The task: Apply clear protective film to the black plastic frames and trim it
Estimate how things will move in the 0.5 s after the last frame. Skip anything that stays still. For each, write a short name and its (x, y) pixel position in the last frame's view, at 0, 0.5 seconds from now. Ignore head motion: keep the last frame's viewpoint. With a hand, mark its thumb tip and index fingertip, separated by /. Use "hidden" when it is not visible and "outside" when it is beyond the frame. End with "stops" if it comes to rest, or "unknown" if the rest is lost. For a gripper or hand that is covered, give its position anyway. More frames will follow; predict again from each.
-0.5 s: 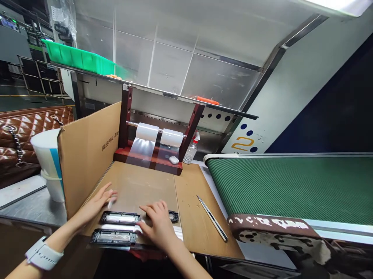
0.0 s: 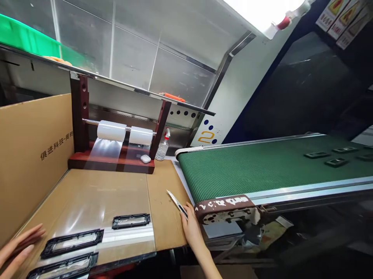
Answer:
right hand: (184, 212)/(181, 207) (120, 238)/(108, 229)

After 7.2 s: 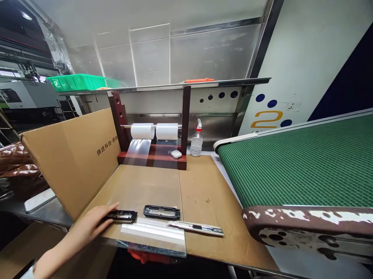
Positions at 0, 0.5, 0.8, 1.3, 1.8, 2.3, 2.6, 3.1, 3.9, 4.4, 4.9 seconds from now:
black plastic frame: (119, 216) (115, 213) (95, 219) (78, 221) (79, 225) (75, 243) (79, 244) (85, 244) (73, 252) stops
silver utility knife: (197, 228) (197, 228) (197, 228) (197, 228) (197, 228) (197, 228) (197, 228) (197, 228) (215, 227) (221, 233) (221, 233)
left hand: (111, 219)/(118, 202) (111, 214)/(119, 201) (112, 221)/(121, 207) (105, 217)/(115, 202) (103, 223)/(113, 206) (89, 240)/(99, 222) (90, 237)/(99, 220) (89, 241)/(96, 219) (145, 213)/(152, 203) (150, 213)/(155, 201) (150, 207)/(155, 201)

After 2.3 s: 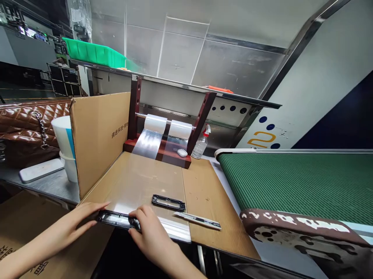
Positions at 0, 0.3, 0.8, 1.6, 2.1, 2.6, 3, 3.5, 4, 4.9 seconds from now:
black plastic frame: (168, 203) (168, 203) (168, 203) (167, 203) (167, 201) (169, 200) (168, 202) (165, 216) (161, 225) (162, 229)
silver utility knife: (198, 221) (198, 221) (198, 221) (214, 221) (220, 227) stops
clear protective film strip: (174, 153) (174, 153) (174, 153) (174, 153) (174, 153) (174, 153) (174, 153) (171, 171) (168, 177) (169, 175)
left hand: (94, 220)/(105, 203) (96, 216)/(107, 202) (95, 220)/(105, 201) (154, 202)/(158, 194) (157, 202)/(161, 192) (158, 196)/(160, 192) (157, 195)/(160, 191) (136, 210)/(137, 196) (148, 214)/(152, 205) (146, 229)/(139, 226)
right hand: (133, 231)/(129, 216) (133, 229)/(129, 213) (139, 232)/(135, 210) (209, 220)/(204, 210) (175, 212)/(176, 192) (176, 208)/(176, 191) (178, 206)/(175, 192) (181, 228)/(176, 210) (174, 241)/(173, 216) (172, 241)/(168, 222)

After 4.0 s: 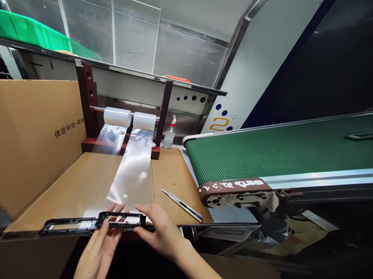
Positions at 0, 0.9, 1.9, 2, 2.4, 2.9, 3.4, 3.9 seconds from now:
clear protective film strip: (133, 170) (132, 168) (131, 167) (130, 168) (130, 167) (131, 167) (131, 166) (135, 163)
left hand: (107, 213)/(115, 203) (102, 228)/(99, 228) (97, 231)/(96, 232) (98, 231)/(96, 232) (93, 231)/(94, 226) (111, 234)/(110, 225) (126, 235)/(125, 226) (101, 235)/(100, 219)
right hand: (137, 231)/(136, 208) (135, 232)/(131, 214) (135, 226)/(130, 210) (135, 227)/(129, 211) (133, 228)/(128, 212) (131, 229)/(126, 214) (129, 229)/(125, 213) (132, 236)/(129, 214)

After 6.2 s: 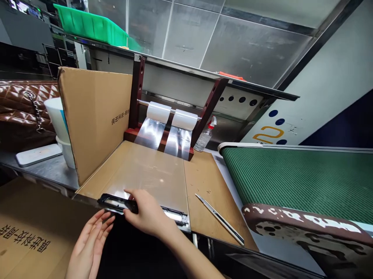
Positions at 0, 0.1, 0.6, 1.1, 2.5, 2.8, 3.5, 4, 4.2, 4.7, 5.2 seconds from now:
clear protective film strip: (147, 141) (147, 141) (137, 160) (138, 161) (136, 162) (136, 162) (136, 162) (137, 162) (136, 163) (138, 161) (140, 156)
left hand: (100, 217)/(102, 211) (102, 218)/(104, 211) (101, 209)/(100, 209) (100, 210)/(99, 211) (94, 211)/(94, 212) (95, 210)/(94, 211) (93, 212)/(93, 214) (94, 211)/(94, 208) (103, 214)/(105, 209) (121, 224)/(123, 215) (113, 223)/(115, 212)
right hand: (126, 212)/(124, 191) (127, 211)/(125, 190) (130, 216)/(126, 195) (134, 213)/(131, 194) (132, 213)/(130, 198) (128, 213)/(125, 200) (127, 215)/(124, 204) (128, 215)/(124, 204) (127, 216)/(123, 206) (128, 217)/(125, 205) (127, 221)/(125, 203)

